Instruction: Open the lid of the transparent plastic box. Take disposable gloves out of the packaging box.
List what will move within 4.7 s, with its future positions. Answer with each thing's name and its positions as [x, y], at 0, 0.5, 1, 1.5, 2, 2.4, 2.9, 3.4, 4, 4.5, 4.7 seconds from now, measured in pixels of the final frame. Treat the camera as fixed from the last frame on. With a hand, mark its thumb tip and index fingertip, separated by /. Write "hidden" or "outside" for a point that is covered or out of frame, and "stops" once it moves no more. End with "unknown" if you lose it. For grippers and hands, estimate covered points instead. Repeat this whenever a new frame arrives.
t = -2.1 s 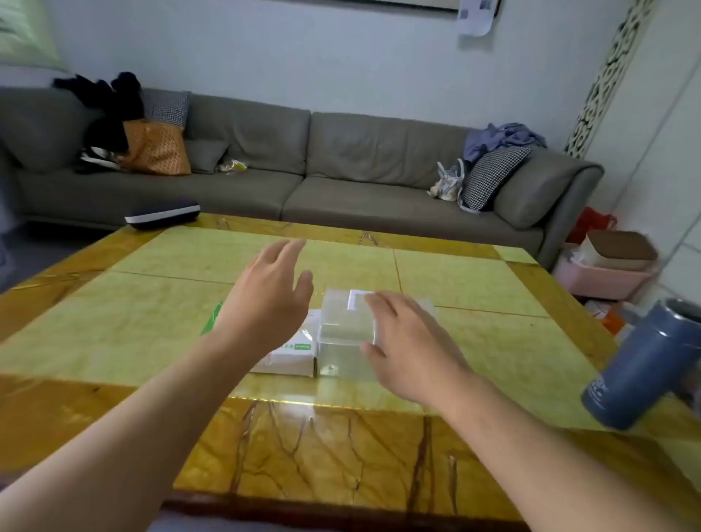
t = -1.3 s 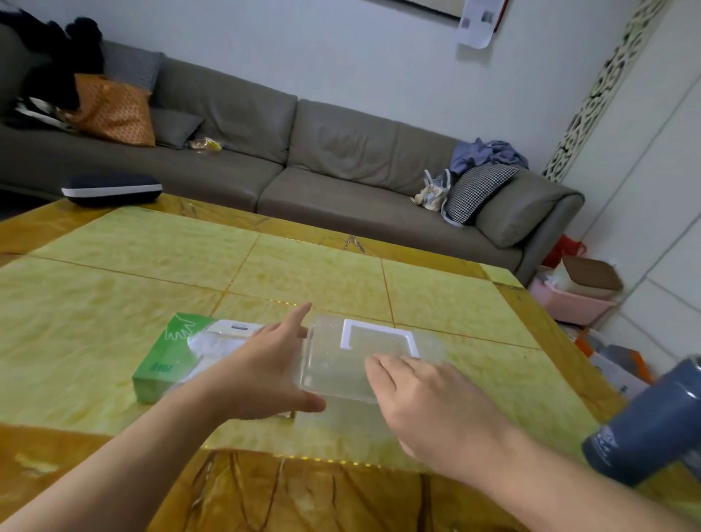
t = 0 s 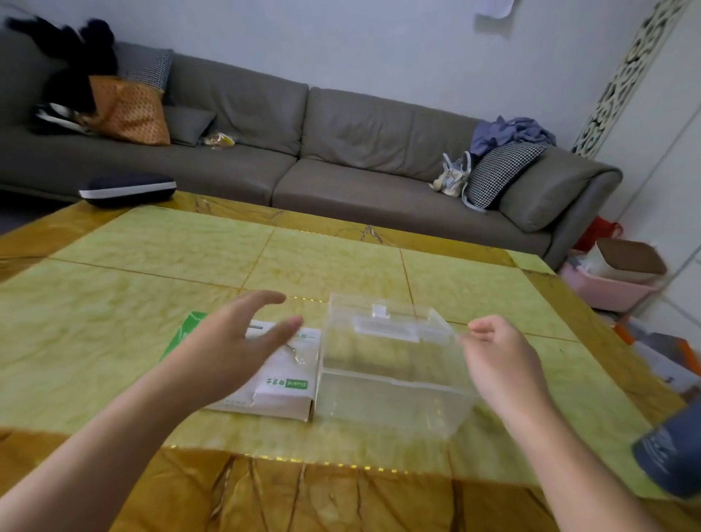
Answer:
clear disposable glove: hidden [261, 348] [238, 356] [249, 341] [259, 286] [243, 300] [243, 292] [240, 266] [293, 268] [338, 298] [344, 299]
left hand: [301, 320]/[290, 290] [221, 352]/[223, 317] [228, 355]/[234, 330] [230, 353]/[232, 328] [226, 353]/[232, 331] [223, 354]/[224, 313] [222, 358]/[229, 332] [211, 360]/[231, 333] [244, 247]/[255, 246] [301, 263]/[306, 265] [298, 262]/[304, 262]
right hand: [469, 333]/[470, 324] [310, 330]/[296, 323] [270, 341]/[247, 349] [265, 320]/[262, 314] [305, 270]/[292, 281] [256, 263]/[246, 281] [248, 304]/[244, 317] [220, 248]/[206, 246] [328, 275]/[316, 276] [409, 282]/[395, 289] [421, 310]/[409, 316]

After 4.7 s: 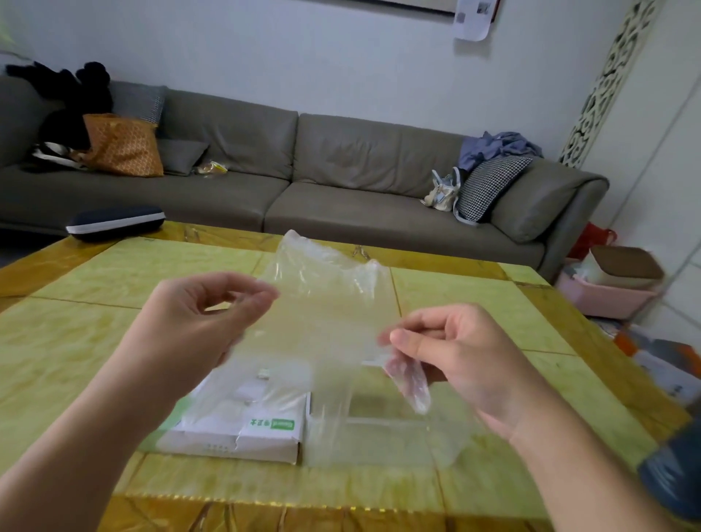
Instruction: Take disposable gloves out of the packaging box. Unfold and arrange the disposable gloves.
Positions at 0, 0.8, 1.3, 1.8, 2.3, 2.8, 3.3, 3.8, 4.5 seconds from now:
clear disposable glove: [320, 329] [410, 371] [425, 400] [459, 416] [440, 433] [410, 445] [407, 452] [409, 465] [362, 460]
left hand: [266, 294]/[274, 294] [390, 350]/[398, 331] [397, 412]/[374, 401] [404, 412]/[399, 436] [401, 438]/[408, 407] [398, 456]/[402, 400] [396, 453]/[397, 409] [372, 428]/[370, 428] [294, 334]/[299, 345]
right hand: [399, 337]/[385, 344] [439, 351]/[434, 370] [448, 376]/[445, 379] [469, 386]/[460, 381] [449, 369]/[450, 350] [417, 418]/[412, 423] [418, 434]/[413, 443] [407, 436]/[411, 449] [406, 386]/[379, 393]

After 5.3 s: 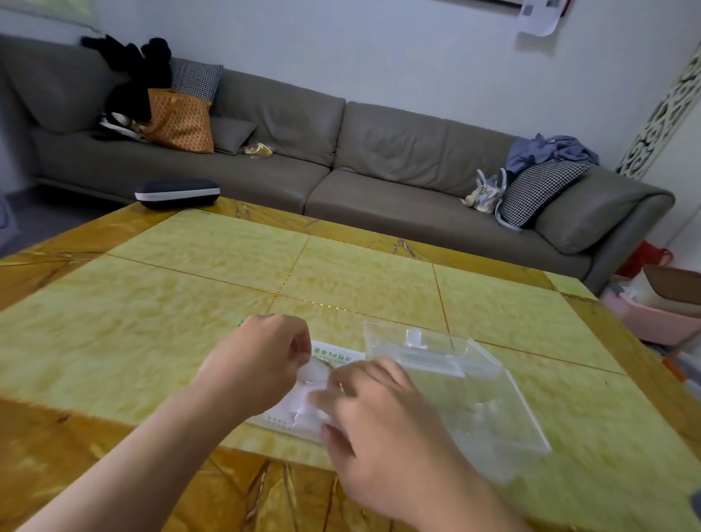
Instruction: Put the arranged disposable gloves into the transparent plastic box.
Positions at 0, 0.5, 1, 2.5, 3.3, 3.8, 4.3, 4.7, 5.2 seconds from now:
clear disposable glove: [312, 375] [302, 363] [322, 380] [323, 344] [330, 302] [385, 328] [430, 345] [437, 327] [476, 364]
left hand: [300, 348]/[305, 355] [306, 341]/[301, 331] [323, 346]/[325, 353] [309, 300]/[318, 317] [295, 231]/[295, 262] [328, 265]/[341, 285] [346, 275]/[360, 299] [356, 232]/[369, 266] [434, 332]/[456, 314]
right hand: [324, 423]/[310, 403] [339, 454]/[305, 424] [337, 433]/[301, 397] [352, 437]/[305, 398] [355, 443]/[304, 400] [414, 321]/[405, 303] [466, 316]/[457, 325] [469, 293]/[464, 291] [491, 328]/[481, 336]

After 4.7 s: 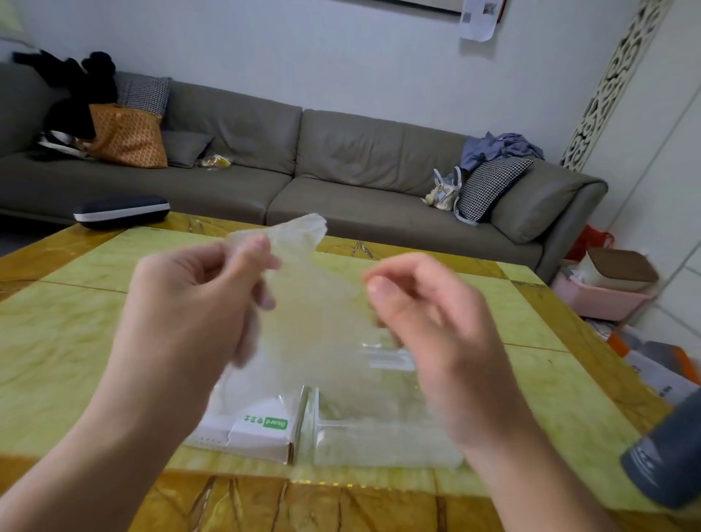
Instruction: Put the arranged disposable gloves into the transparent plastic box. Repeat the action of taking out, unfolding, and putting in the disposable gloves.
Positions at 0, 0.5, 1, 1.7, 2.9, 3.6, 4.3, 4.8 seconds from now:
clear disposable glove: [312, 324] [394, 356] [428, 399] [425, 416] [403, 443] [381, 424] stops
left hand: [263, 239]/[281, 271] [354, 329]/[373, 310] [387, 387]/[374, 412] [381, 429]/[376, 406] [375, 412]/[392, 414] [365, 344]/[370, 342] [223, 314]/[228, 318] [235, 316]/[237, 326]
right hand: [367, 289]/[368, 288] [422, 320]/[412, 328] [463, 366]/[458, 381] [438, 352]/[441, 350] [410, 416]/[411, 411] [428, 382]/[415, 393] [284, 510]/[255, 470] [289, 511]/[258, 460]

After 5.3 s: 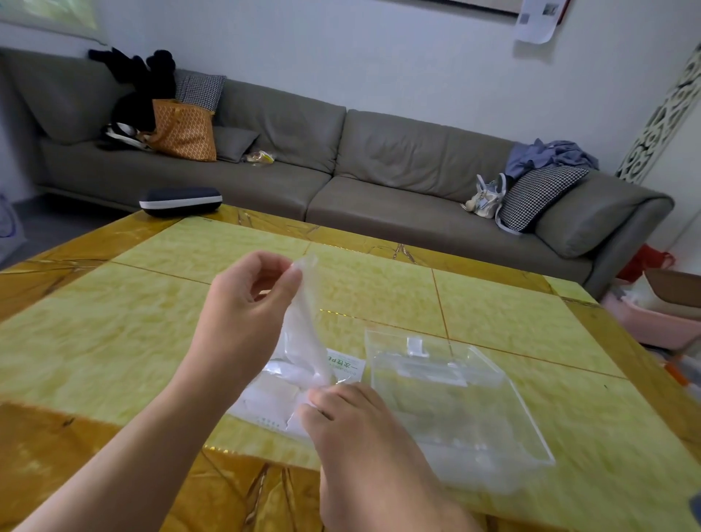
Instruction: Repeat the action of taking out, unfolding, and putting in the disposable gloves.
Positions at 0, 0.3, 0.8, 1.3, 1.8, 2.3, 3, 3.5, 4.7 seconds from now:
clear disposable glove: [305, 329] [311, 332] [314, 313] [321, 284] [304, 320] [358, 377] [472, 365] [441, 378] [432, 395]
clear disposable glove: hidden hidden hidden [316, 290] [299, 325] [325, 393] [288, 349] stops
left hand: [297, 268]/[298, 272] [315, 284]/[296, 313] [313, 256]/[319, 269] [263, 224]/[283, 241] [287, 243]/[284, 270] [367, 283]/[336, 321] [287, 282]/[277, 274] [440, 330]/[424, 344] [400, 338]/[401, 348]
right hand: [332, 515]/[299, 453] [327, 524]/[293, 459] [338, 468]/[304, 420] [333, 459]/[302, 404] [331, 380]/[329, 374] [379, 336]/[378, 353] [464, 326]/[478, 339] [443, 341]/[413, 324] [476, 336]/[455, 341]

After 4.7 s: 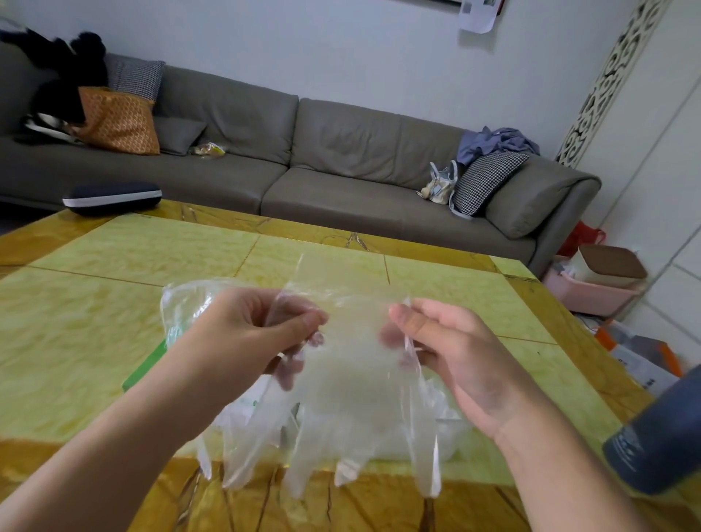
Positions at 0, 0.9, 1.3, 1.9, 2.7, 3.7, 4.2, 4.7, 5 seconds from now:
clear disposable glove: [350, 373] [410, 370] [420, 398] [391, 421] [384, 428] [365, 426] [365, 426] hidden hidden
clear disposable glove: [197, 318] [197, 318] [197, 318] [197, 318] [197, 318] [216, 352] [198, 363] [301, 416] [338, 386]
left hand: [321, 321]/[323, 330] [388, 361]/[392, 355] [396, 418]/[394, 389] [383, 436]/[389, 395] [374, 418]/[387, 391] [197, 271]/[191, 280] [262, 249]/[261, 267] [341, 324]/[332, 349] [303, 327]/[306, 347]
right hand: [390, 312]/[381, 320] [446, 368]/[431, 379] [463, 378]/[464, 373] [408, 403]/[405, 407] [406, 403]/[412, 405] [413, 371]/[389, 373] [364, 337]/[358, 313] [347, 364]/[347, 337] [381, 332]/[384, 336]

